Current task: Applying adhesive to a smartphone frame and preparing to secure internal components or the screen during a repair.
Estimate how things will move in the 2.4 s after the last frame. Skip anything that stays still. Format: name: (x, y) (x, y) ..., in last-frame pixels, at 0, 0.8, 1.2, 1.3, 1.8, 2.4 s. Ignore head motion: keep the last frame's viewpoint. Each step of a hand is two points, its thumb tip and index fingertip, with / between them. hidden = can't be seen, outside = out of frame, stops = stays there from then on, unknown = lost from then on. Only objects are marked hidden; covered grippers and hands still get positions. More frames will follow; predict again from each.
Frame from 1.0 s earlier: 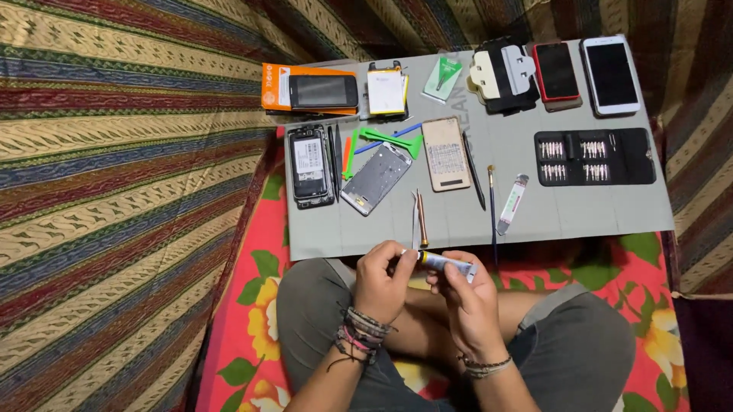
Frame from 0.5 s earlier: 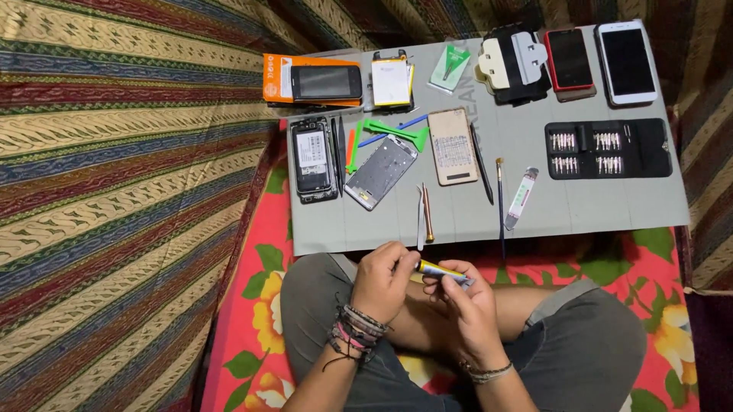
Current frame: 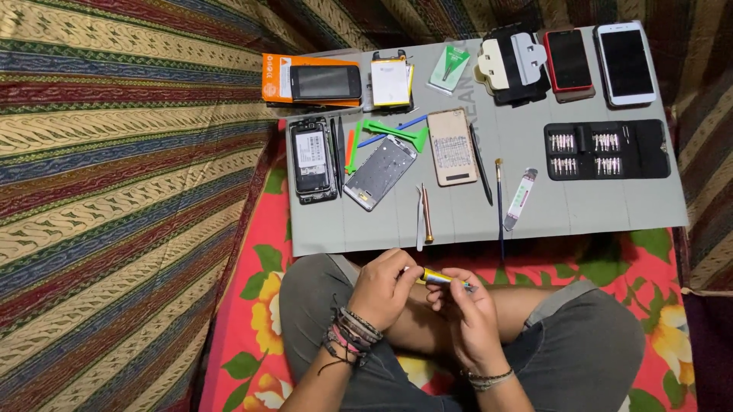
yellow and blue adhesive tube: (441, 279) (444, 282) (541, 209) (542, 189) (511, 148) (514, 152)
left hand: (415, 270)/(411, 276) (421, 270)/(413, 279) (359, 215)/(363, 223) (359, 215)/(363, 225) (380, 224)/(377, 231) (389, 211)/(366, 187)
right hand: (456, 282)/(443, 274) (458, 286)/(448, 275) (542, 218)/(547, 203) (538, 199)/(546, 180) (509, 172)/(517, 145) (431, 229)/(444, 197)

